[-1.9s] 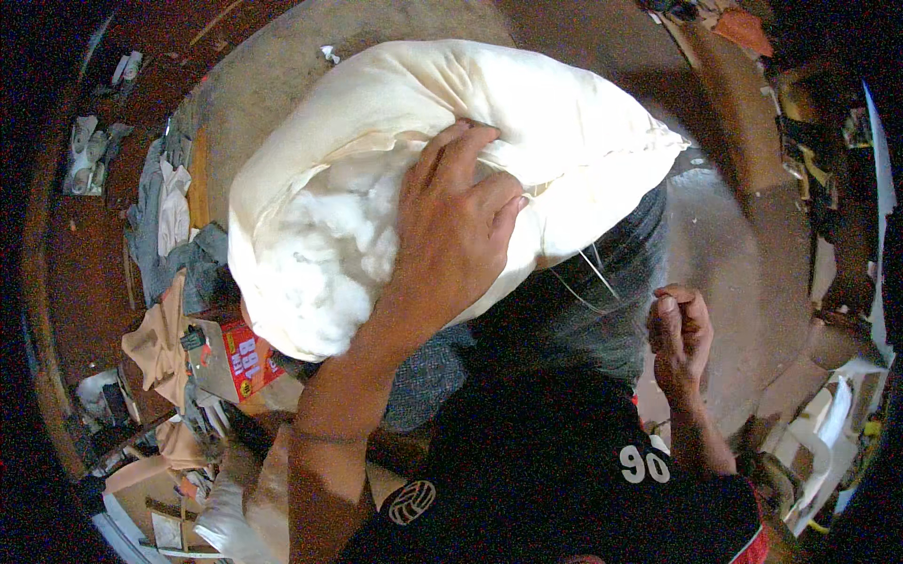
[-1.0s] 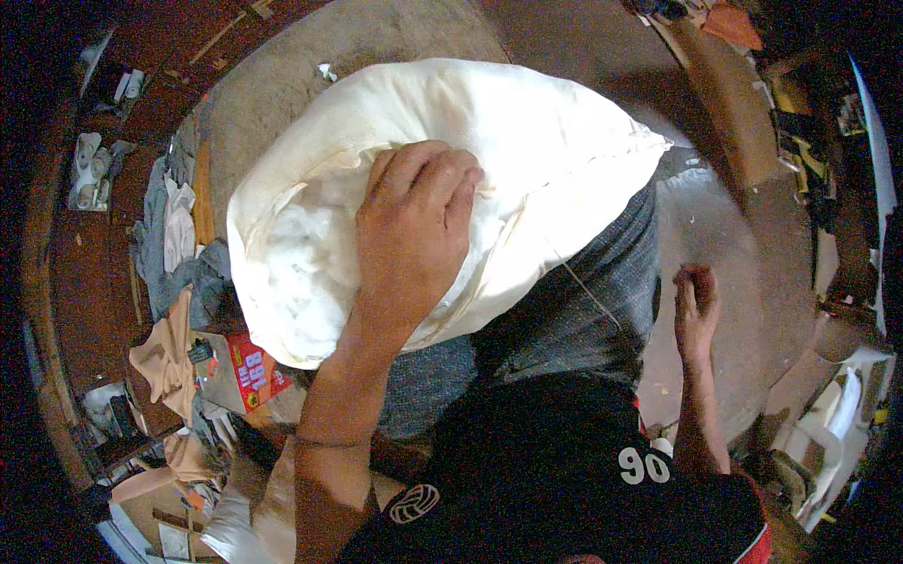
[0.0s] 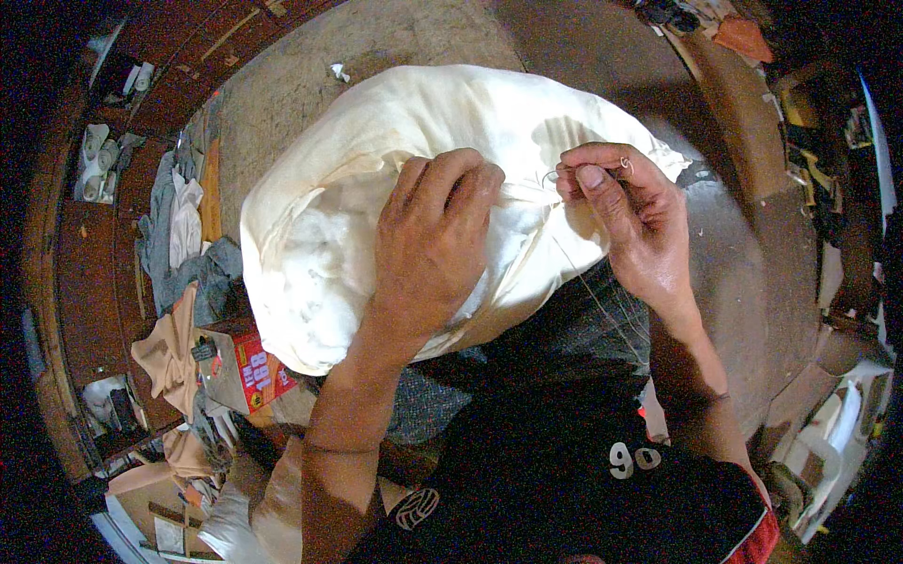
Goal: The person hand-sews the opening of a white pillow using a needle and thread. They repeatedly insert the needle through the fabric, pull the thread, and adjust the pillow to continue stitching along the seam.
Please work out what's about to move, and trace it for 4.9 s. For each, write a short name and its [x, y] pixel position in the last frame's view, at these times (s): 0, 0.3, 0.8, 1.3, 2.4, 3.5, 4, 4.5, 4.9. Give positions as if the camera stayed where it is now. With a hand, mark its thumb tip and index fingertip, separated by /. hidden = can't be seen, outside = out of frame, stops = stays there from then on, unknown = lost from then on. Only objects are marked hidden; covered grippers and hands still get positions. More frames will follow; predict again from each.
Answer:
curved needle with thread: [556, 172] [550, 173] [544, 173] [541, 175] [539, 168] [529, 171] [530, 173] [526, 177] [522, 175]
left hand: [482, 201]/[493, 178] [496, 200]/[505, 177] [489, 206]/[505, 187] [500, 201]/[509, 188] [526, 265]/[519, 250] [520, 251]/[516, 242] [516, 249]/[514, 235] [519, 235]/[513, 226] [517, 223]/[508, 212]
right hand: [585, 171]/[567, 164] [581, 173]/[561, 167] [575, 174]/[557, 167] [577, 168]/[556, 165] [563, 157]/[547, 178] [547, 186]/[546, 202] [553, 186]/[541, 190] [552, 195]/[544, 203] [541, 181]/[536, 168]

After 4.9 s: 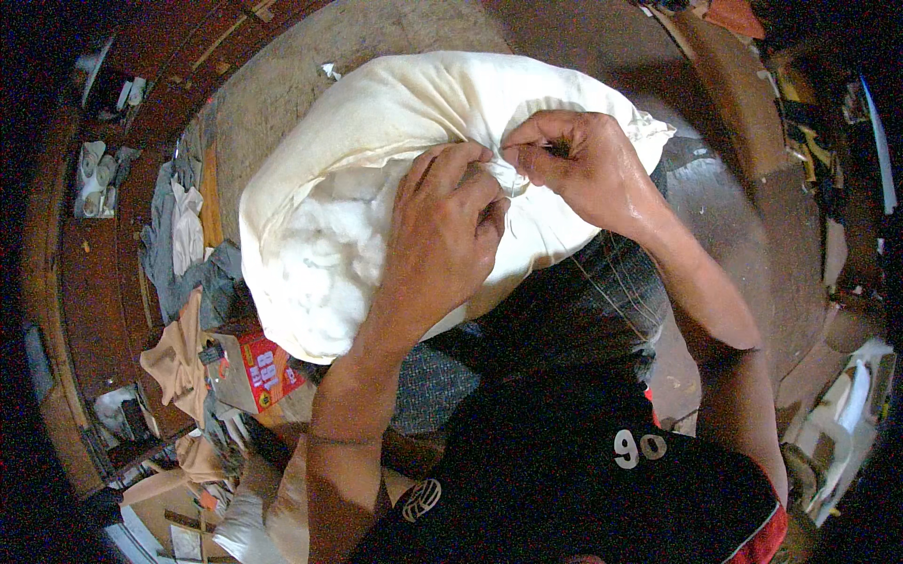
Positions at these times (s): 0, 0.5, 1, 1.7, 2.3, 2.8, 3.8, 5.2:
white stuffed pillow: [442, 192] [411, 211] [412, 200] [409, 200] [415, 195] [446, 171] [447, 190] [467, 168]
curved needle with thread: [501, 157] [501, 227] [622, 315] [699, 335] [602, 135] [611, 126] [475, 328] hidden
left hand: [499, 205]/[489, 195] [497, 208]/[484, 204] [501, 208]/[487, 204] [500, 197]/[490, 176] [479, 187]/[480, 166] [507, 211]/[502, 198] [496, 218]/[487, 213] [461, 301]/[448, 296]
right hand: [519, 161]/[515, 149] [538, 263]/[515, 242] [638, 313]/[625, 316] [700, 333]/[708, 328] [617, 148]/[606, 130] [618, 129]/[617, 118] [500, 345]/[487, 334] [641, 85]/[637, 97]

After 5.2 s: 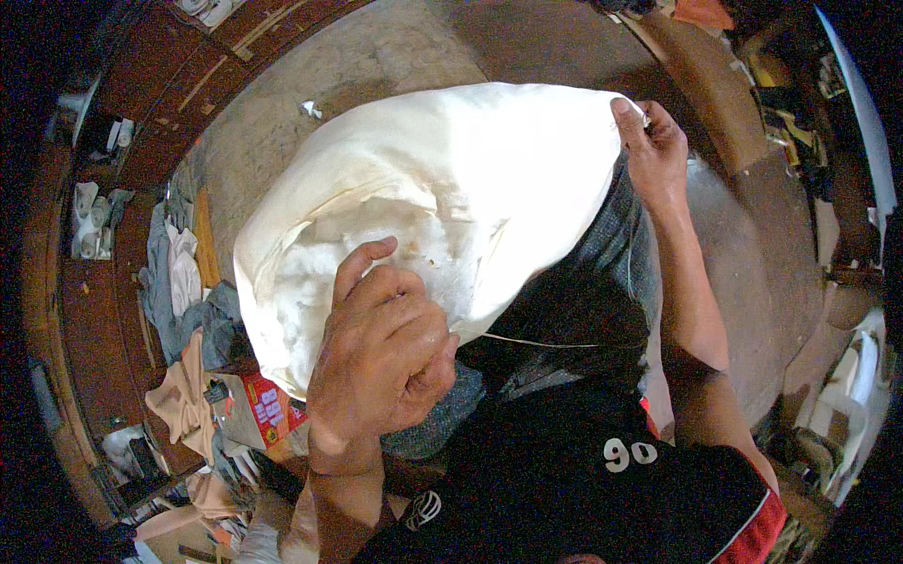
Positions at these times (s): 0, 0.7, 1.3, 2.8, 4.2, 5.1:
white stuffed pillow: [435, 226] [426, 231] [448, 214] [450, 137] [450, 137] [455, 187]
left hand: [446, 344]/[433, 341] [221, 374]/[197, 341] [327, 322]/[324, 303] unknown
right hand: [616, 102]/[614, 114] [621, 132]/[611, 128] [561, 54]/[562, 50] [602, 167]/[602, 162] [653, 168]/[647, 153] [621, 41]/[613, 40]

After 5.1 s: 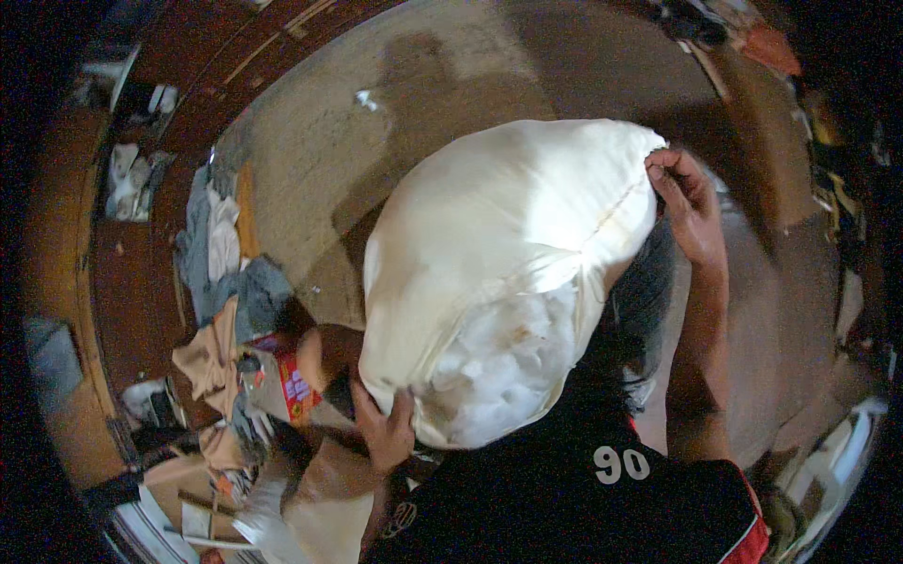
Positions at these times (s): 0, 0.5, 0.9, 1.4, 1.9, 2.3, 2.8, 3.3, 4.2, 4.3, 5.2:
white stuffed pillow: [501, 275] [457, 245] [470, 242] stops
curved needle with thread: hidden hidden hidden [538, 373] [591, 330] [585, 209] [596, 219] [535, 230] [529, 222] [530, 222] [535, 213]
left hand: [401, 390]/[365, 361] [297, 278]/[288, 260] [497, 422]/[497, 396] [513, 377]/[516, 361] [534, 337]/[539, 311] [490, 265]/[491, 245] [498, 257]/[492, 235] [483, 253]/[483, 220] [492, 249]/[489, 227] [492, 249]/[489, 227] [529, 282]/[510, 265]
right hand: [652, 170]/[647, 166] [677, 202]/[670, 193] [725, 270]/[722, 243] [558, 387]/[553, 371] [607, 340]/[609, 336] [619, 213]/[612, 204] [629, 223]/[622, 211] [573, 236]/[567, 224] [566, 227]/[560, 215] [566, 228]/[560, 216] [568, 204]/[557, 208]

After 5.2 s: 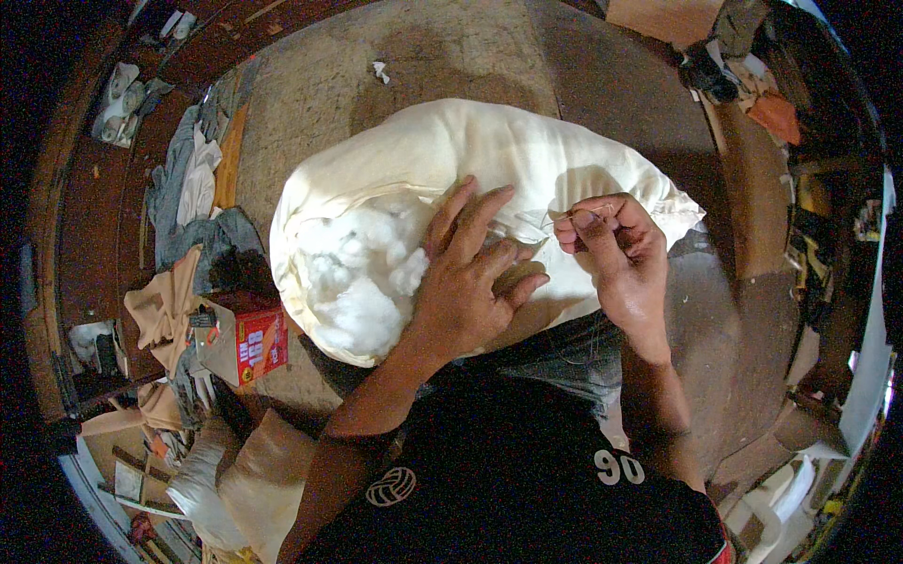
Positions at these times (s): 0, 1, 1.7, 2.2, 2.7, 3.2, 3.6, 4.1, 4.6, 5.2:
curved needle with thread: [556, 213] [559, 208] [548, 216] [547, 219] [547, 219] [543, 218] [547, 218] [553, 256] [823, 369] [714, 250]
left hand: [531, 277]/[516, 257] [518, 273]/[510, 263] [515, 266]/[510, 260] [513, 264]/[517, 256] [523, 257]/[521, 252] [529, 286]/[527, 278] [536, 292]/[533, 279] [495, 448]/[504, 446] [518, 364]/[522, 343] [531, 433]/[575, 410]
right hand: [589, 211]/[576, 212] [576, 202]/[569, 208] [561, 218]/[558, 217] [567, 223]/[559, 220] [559, 219]/[551, 208] [561, 215]/[547, 202] [560, 217]/[553, 204] [563, 294]/[552, 269] [800, 358]/[813, 350] [730, 261]/[731, 241]

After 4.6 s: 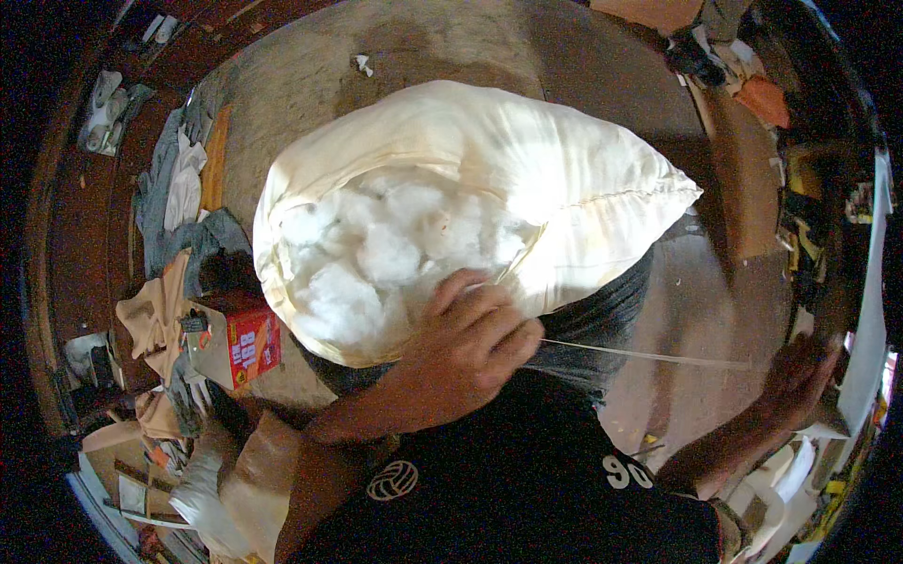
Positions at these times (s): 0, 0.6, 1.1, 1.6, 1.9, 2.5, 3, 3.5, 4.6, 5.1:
curved needle with thread: [825, 352] [718, 231] [566, 198] [541, 194] [538, 193] [536, 194] [547, 184] [547, 178] [544, 189] [542, 201]
left hand: [521, 353]/[524, 330] [539, 425]/[584, 399] [473, 212]/[503, 177] [486, 211]/[507, 190] [487, 210]/[502, 191] [486, 211]/[503, 190] [514, 260]/[507, 244] [503, 233]/[510, 211] [511, 243]/[507, 221] [512, 267]/[495, 250]
right hand: [802, 342]/[815, 334] [735, 242]/[734, 222] [596, 200]/[582, 188] [584, 207]/[570, 195] [579, 208]/[569, 196] [573, 200]/[559, 194] [579, 174]/[560, 175] [580, 168]/[565, 168] [570, 187]/[553, 183] [570, 200]/[550, 195]

